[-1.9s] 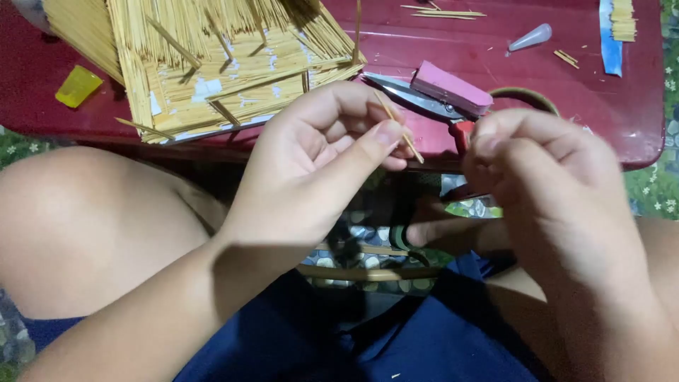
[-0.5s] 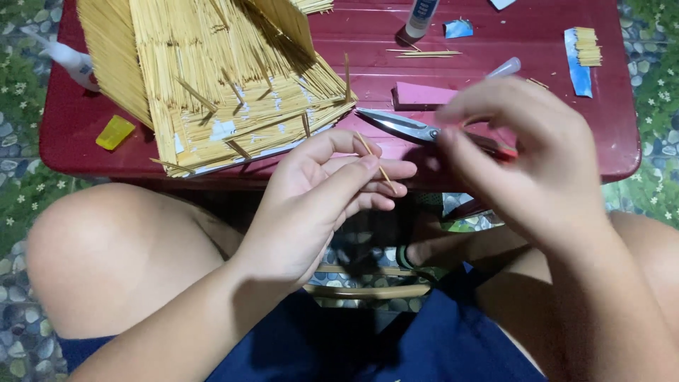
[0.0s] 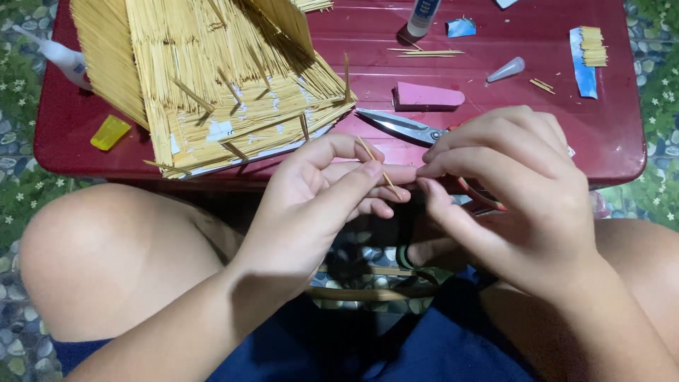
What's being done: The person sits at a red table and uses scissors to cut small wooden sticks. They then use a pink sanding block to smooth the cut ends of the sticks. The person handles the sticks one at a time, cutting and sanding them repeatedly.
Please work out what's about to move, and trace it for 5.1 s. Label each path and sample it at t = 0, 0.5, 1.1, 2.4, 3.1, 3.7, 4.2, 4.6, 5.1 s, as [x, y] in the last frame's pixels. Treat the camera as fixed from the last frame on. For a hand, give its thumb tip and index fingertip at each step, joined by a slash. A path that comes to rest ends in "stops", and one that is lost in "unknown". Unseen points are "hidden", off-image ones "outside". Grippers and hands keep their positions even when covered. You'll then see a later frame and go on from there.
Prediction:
short wooden stick: [379, 168] [382, 174] [378, 171] [382, 173] [379, 172] [376, 166] [369, 160] [363, 156] [360, 152]
left hand: [380, 163]/[379, 168] [381, 169]/[383, 173] [380, 166]/[376, 177] [384, 173]/[379, 173] [380, 173]/[379, 175] [377, 164]/[374, 165] [368, 156]/[370, 156] [365, 153]/[363, 154] [359, 150]/[360, 150]
right hand: [421, 177]/[430, 171] [427, 165]/[438, 174] [447, 162]/[454, 166] [440, 161]/[451, 179] [438, 166]/[447, 183] [421, 180]/[438, 192] [433, 173]/[446, 181] [443, 166]/[445, 167] [460, 164]/[441, 158]

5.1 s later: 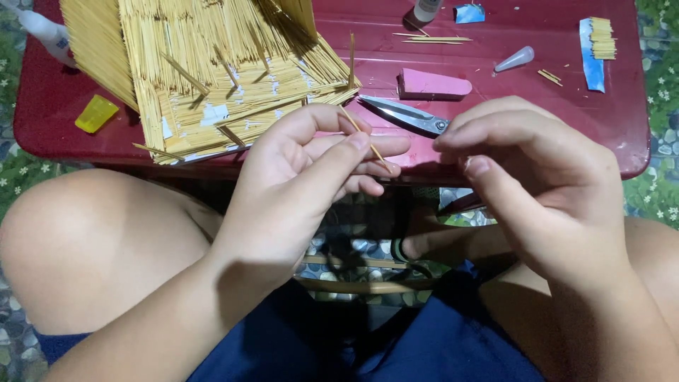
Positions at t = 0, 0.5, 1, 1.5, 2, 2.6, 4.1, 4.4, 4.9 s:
short wooden stick: [366, 139] [365, 136] [367, 134] [388, 152] [406, 157] stops
left hand: [366, 137]/[366, 137] [365, 134]/[363, 137] [366, 133]/[364, 137] [388, 158]/[394, 153] [398, 163]/[421, 150] [394, 157]/[396, 156] [380, 157]/[385, 157] [386, 166]/[388, 171] [378, 165]/[379, 179]
right hand: [471, 154]/[452, 148] [475, 166]/[462, 186] [496, 166]/[490, 195] [457, 211]/[442, 195] [430, 162]/[437, 109] [428, 153]/[435, 161] [426, 145]/[433, 165] [432, 144]/[434, 152] [425, 151]/[435, 163]

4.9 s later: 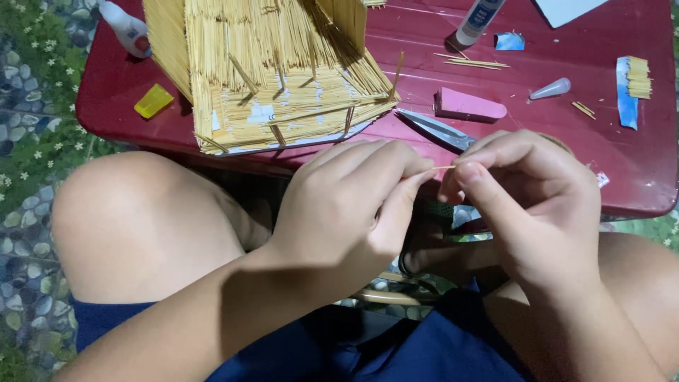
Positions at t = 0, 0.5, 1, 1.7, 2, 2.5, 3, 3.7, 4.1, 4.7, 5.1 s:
short wooden stick: [443, 167] [439, 161] [442, 163] [449, 154] [449, 150] [431, 156] [446, 147] [453, 139] [426, 144] [421, 157] [425, 146]
left hand: [418, 175]/[417, 188] [411, 168]/[411, 177] [423, 170]/[420, 180] [421, 159]/[422, 170] [424, 166]/[430, 178] [418, 167]/[410, 187] [436, 191]/[424, 207] [424, 148]/[434, 136] [423, 150]/[434, 126] [414, 150]/[427, 132] [426, 154]/[436, 131]
right hand: [460, 167]/[468, 179] [457, 165]/[462, 174] [458, 169]/[461, 169] [464, 160]/[470, 178] [463, 156]/[469, 170] [440, 167]/[445, 178] [450, 157]/[456, 168] [459, 152]/[468, 161] [434, 160]/[434, 163] [413, 170]/[411, 172] [421, 167]/[421, 173]

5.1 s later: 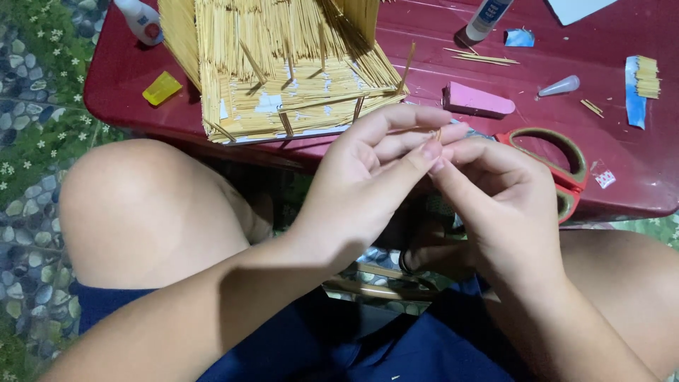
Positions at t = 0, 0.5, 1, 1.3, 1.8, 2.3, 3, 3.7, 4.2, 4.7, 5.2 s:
short wooden stick: [437, 138] [439, 143] [477, 124] [463, 134] [442, 140] [436, 133] [451, 153] [430, 146] [436, 146] stops
pink sanding block: [477, 100] [477, 100] [477, 100] [477, 100] [477, 100] [477, 100] [477, 100] [477, 100] [467, 96] [447, 121] [429, 125]
left hand: [439, 146]/[449, 123] [433, 143]/[435, 143] [428, 152]/[427, 155] [431, 150]/[444, 129] [442, 153]/[452, 152] [429, 143]/[434, 144] [447, 163]/[451, 157] [431, 158]/[433, 163] [436, 154]/[440, 150] [430, 153]/[433, 155] [419, 150]/[426, 150]
right hand: [432, 160]/[431, 166] [433, 159]/[434, 167] [473, 142]/[473, 148] [458, 151]/[458, 161] [436, 161]/[437, 169] [425, 167]/[429, 166] [463, 154]/[462, 129] [449, 169]/[436, 144] [455, 101]/[453, 86] [454, 137]/[444, 118] [452, 152]/[453, 114]

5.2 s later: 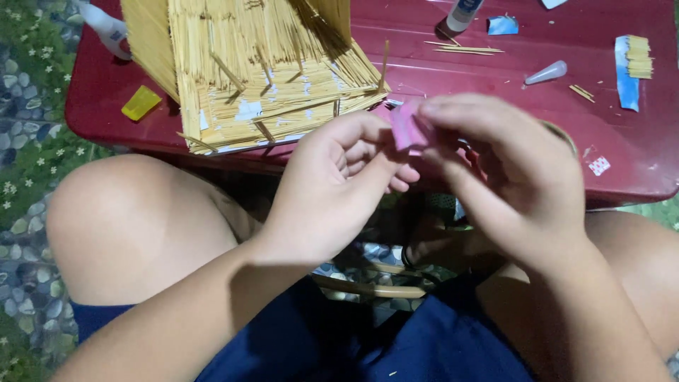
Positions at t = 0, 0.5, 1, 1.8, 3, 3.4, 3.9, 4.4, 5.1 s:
short wooden stick: [417, 144] [419, 140] [425, 151] hidden hidden [425, 145] [416, 139] [414, 140] [608, 56]
pink sanding block: [410, 126] [456, 102] [447, 103] [406, 150] [405, 160] [418, 112] [461, 101] stops
left hand: [401, 152]/[408, 152] [417, 155]/[419, 166] [425, 164]/[425, 180] [407, 158]/[414, 173] [409, 167]/[409, 165] [420, 159]/[421, 170] [414, 149]/[418, 153] [411, 153]/[416, 153] [412, 166]/[423, 149]
right hand: [434, 153]/[431, 115] [472, 113]/[473, 54] [460, 124]/[434, 64] [427, 161]/[422, 130] [431, 170]/[433, 138] [446, 128]/[447, 111] [483, 102]/[462, 72] [423, 139]/[420, 134] [634, 52]/[640, 50]

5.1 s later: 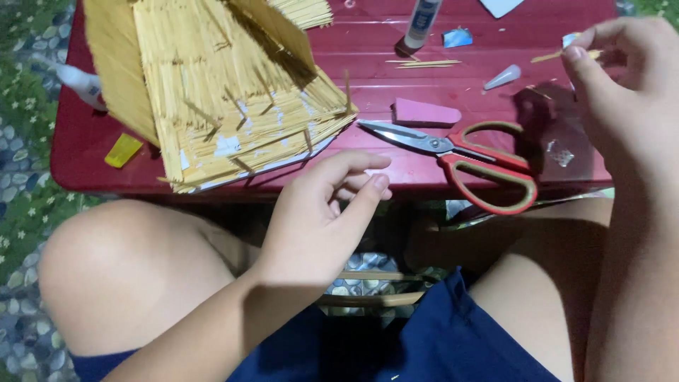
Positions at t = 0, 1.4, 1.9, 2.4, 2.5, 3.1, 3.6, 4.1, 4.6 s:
short wooden stick: [550, 56] [551, 84] [544, 85] [544, 85] [544, 85] [544, 85] [544, 85] [544, 85] hidden
thin wooden toothpick: hidden [429, 59] [429, 59] [429, 59] [429, 59] [429, 59] [435, 49] [350, 155] [354, 168]
left hand: [380, 182]/[389, 164] [412, 221]/[404, 230] [408, 218]/[405, 228] [409, 208]/[414, 223] [408, 207]/[413, 225] [406, 202]/[412, 217] [394, 191]/[405, 204] [362, 158]/[384, 135] [356, 157]/[386, 146]
right hand: [572, 51]/[577, 48] [574, 98]/[550, 95] [560, 89]/[569, 85] [481, 81]/[503, 84] [488, 79]/[483, 78] [445, 51]/[450, 55] [474, 50]/[473, 59] [372, 177]/[372, 164] [432, 71]/[439, 59]

